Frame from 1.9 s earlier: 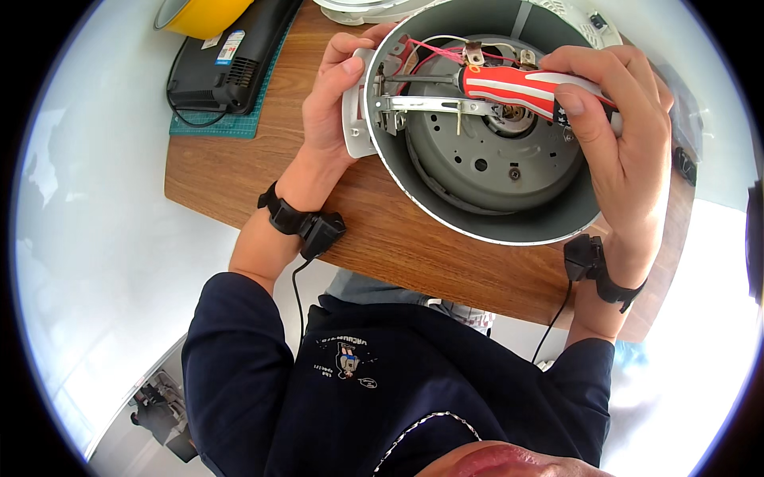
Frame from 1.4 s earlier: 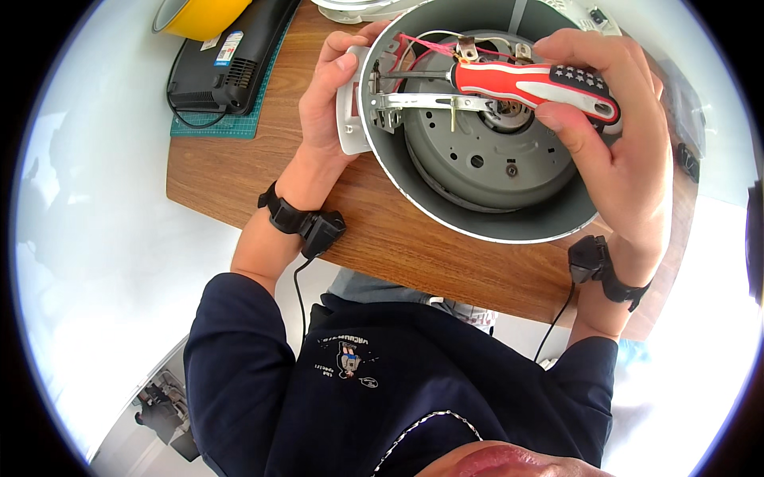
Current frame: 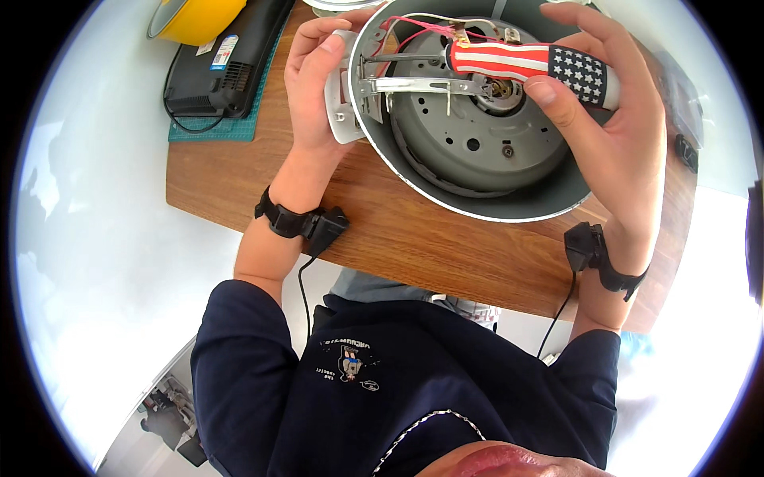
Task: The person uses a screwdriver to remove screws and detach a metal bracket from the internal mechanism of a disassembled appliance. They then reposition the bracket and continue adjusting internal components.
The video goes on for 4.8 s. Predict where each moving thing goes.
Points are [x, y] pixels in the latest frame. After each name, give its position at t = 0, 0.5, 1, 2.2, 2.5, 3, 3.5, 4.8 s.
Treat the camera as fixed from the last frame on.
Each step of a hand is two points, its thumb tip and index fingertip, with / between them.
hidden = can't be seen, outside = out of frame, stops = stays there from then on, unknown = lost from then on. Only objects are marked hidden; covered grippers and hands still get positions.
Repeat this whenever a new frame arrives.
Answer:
stars-and-stripes screwdriver: [509, 62] [527, 75] [528, 69] [529, 67] [537, 69] stops
white rice cooker body: [477, 101] [484, 107] [488, 98] [483, 102] [490, 105] [502, 107] [508, 99] [505, 101]
white control panel with wires: [339, 91] [352, 77] [359, 61] [355, 71] [363, 68] [372, 66] stops
left hand: [324, 45]/[343, 25] [335, 26]/[355, 9] [380, 9]/outside [368, 11]/outside [380, 8]/outside [388, 9]/outside [375, 16]/outside [371, 15]/outside
right hand: [524, 76]/[557, 11] [553, 83]/[566, 67] [572, 67]/[564, 64] [543, 97]/[583, 40] [552, 84]/[585, 36] [604, 70]/[626, 24] [628, 83]/[590, 55] [571, 91]/[590, 37]

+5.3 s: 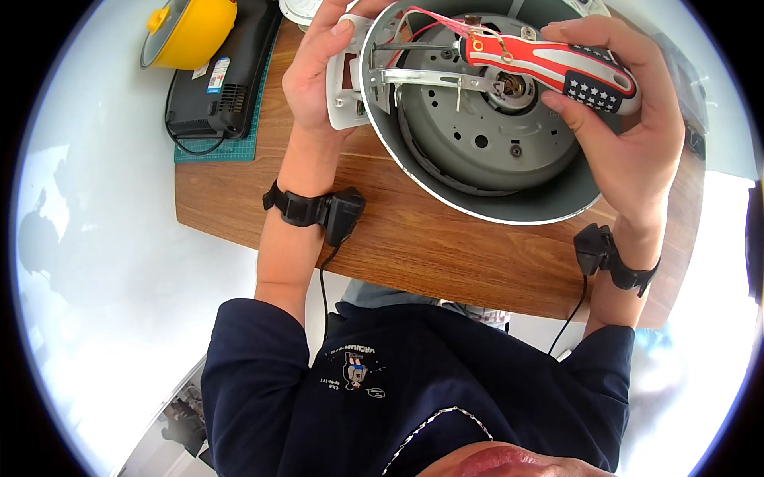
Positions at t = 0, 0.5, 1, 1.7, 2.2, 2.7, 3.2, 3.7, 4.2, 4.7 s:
stars-and-stripes screwdriver: [523, 57] [523, 58] [521, 61] [526, 68] [529, 70] [523, 76] [515, 76] [507, 73] [505, 76] [523, 87]
white control panel with wires: [344, 75] [344, 81] [342, 81] [343, 81] [341, 80] [339, 82] [335, 84] [349, 109] [361, 110] [364, 114]
left hand: [339, 20]/outside [346, 19]/outside [347, 17]/outside [348, 21]/outside [346, 23]/outside [344, 27]/outside [341, 24]/outside [353, 60]/[368, 17] [352, 59]/[377, 26] [362, 82]/[384, 58]
right hand: [551, 94]/[574, 20] [535, 57]/outside [547, 83]/[574, 20] [549, 90]/[578, 25] [542, 89]/[565, 52] [547, 103]/[562, 32] [542, 93]/[545, 60] [538, 100]/[541, 75] [550, 112]/[546, 77] [562, 128]/[570, 76]

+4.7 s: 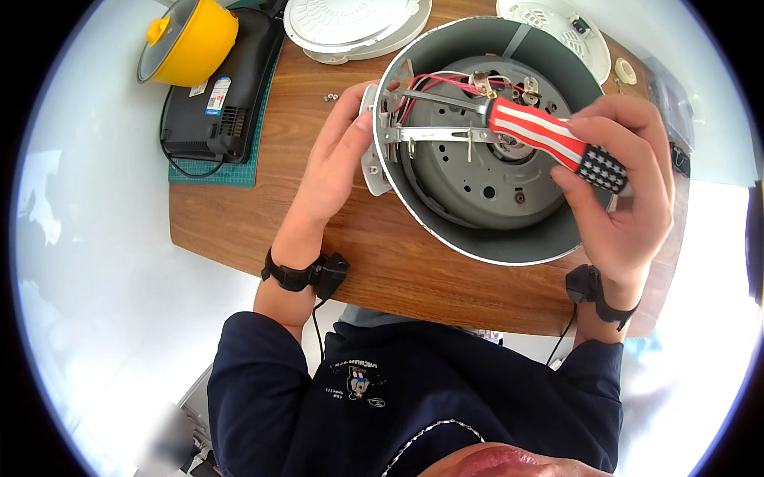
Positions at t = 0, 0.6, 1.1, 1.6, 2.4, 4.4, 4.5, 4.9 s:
stars-and-stripes screwdriver: [532, 129] [630, 163] hidden hidden hidden hidden hidden hidden
white rice cooker body: [492, 141] [503, 139] [496, 138] [492, 139] [491, 155] stops
white control panel with wires: [371, 143] [376, 144] [373, 138] [374, 128] [382, 104] [385, 120] stops
left hand: [371, 112]/[391, 85] [374, 109]/[385, 82] [369, 107]/[386, 77] [370, 117]/[377, 67] [379, 112]/[390, 60] [380, 96]/[395, 55] [378, 96]/[395, 55] [372, 89]/[394, 58]
right hand: [566, 167]/[580, 122] [629, 180]/[644, 166] [584, 189]/[593, 170] [571, 171]/[568, 153] [430, 99]/[442, 98] [432, 84]/[434, 81] [433, 83]/[434, 81] [447, 94]/[448, 85]

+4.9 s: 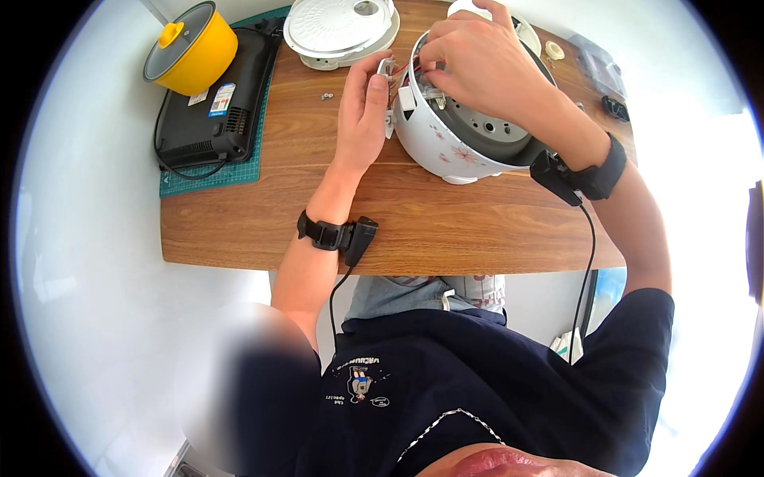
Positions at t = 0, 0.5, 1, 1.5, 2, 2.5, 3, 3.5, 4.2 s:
white control panel with wires: [387, 98] [369, 82] [347, 90] [339, 85] [349, 88] [361, 94] [367, 95] [371, 97] [374, 102]
left hand: [380, 75]/[391, 55] [347, 56]/[368, 47] [330, 62]/[340, 62] [322, 56]/[328, 56] [325, 62]/[343, 58] [337, 68]/[358, 59] [348, 70]/[366, 62] [351, 71]/[372, 63] [357, 73]/[378, 63]
right hand: [438, 71]/[437, 67] [473, 58]/[482, 52] [498, 78]/[500, 74] [500, 79]/[502, 75] [497, 55]/[497, 50] [470, 57]/[478, 53] [462, 60]/[468, 53] stops

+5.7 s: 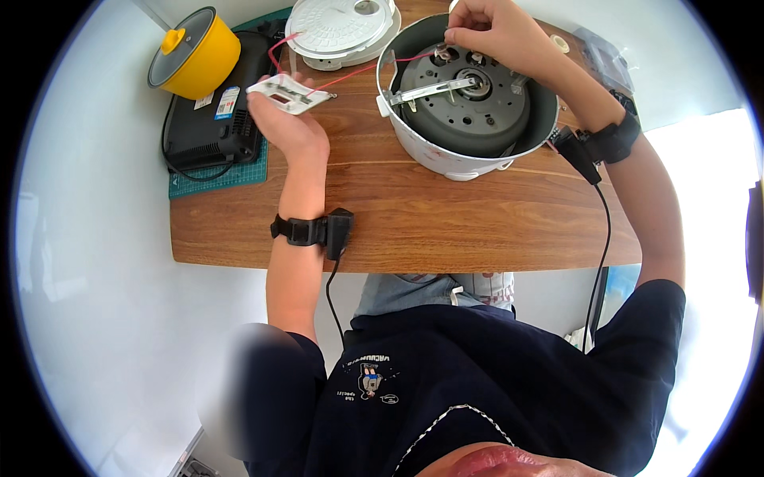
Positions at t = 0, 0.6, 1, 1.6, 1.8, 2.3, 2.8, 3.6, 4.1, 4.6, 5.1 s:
stars-and-stripes screwdriver: [556, 138] [556, 138] [556, 138] [556, 138] [556, 138] [556, 138] [556, 138] [546, 115] [550, 111] [552, 107] [555, 98]
white control panel with wires: [290, 94] [240, 65] outside outside stops
small metal fastener: hidden hidden hidden [474, 71] [447, 103] [426, 188] hidden hidden hidden hidden hidden
left hand: [249, 96]/[268, 77] [208, 60]/[224, 52] outside outside [406, 89]/[412, 63] [416, 179]/[417, 172] [305, 103]/[303, 102] [312, 98]/[307, 89] [386, 101]/[374, 67] [382, 89]/[378, 58] [378, 91]/[365, 63]
right hand: [450, 36]/[456, 35] [462, 35]/[467, 34] [479, 22]/[481, 23] [480, 74]/[484, 63] [456, 115]/[459, 101] [449, 202]/[446, 188] [583, 100]/[581, 94] [532, 116]/[540, 96] [538, 114]/[538, 98] [545, 120]/[543, 104] [557, 118]/[556, 104]

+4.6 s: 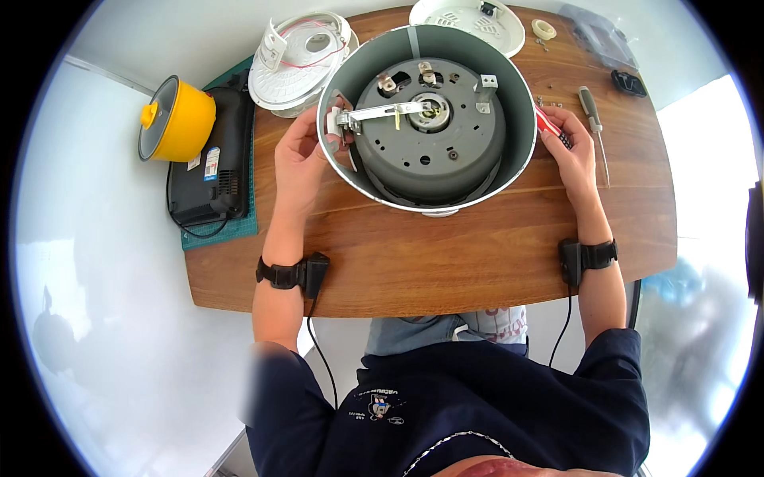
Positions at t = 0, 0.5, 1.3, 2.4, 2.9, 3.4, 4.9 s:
stars-and-stripes screwdriver: [544, 122] [541, 112] outside [425, 89] [423, 102] [463, 89] [518, 73]
white rice cooker body: [427, 119] [420, 124] [414, 125] [417, 132] [423, 126] [429, 123] [428, 115]
left hand: [343, 138]/[336, 103] [339, 142]/[327, 109] [357, 165]/[340, 105] [353, 153]/[343, 118] [366, 151]/[354, 114] [379, 154]/[352, 111] [363, 134]/[348, 98]

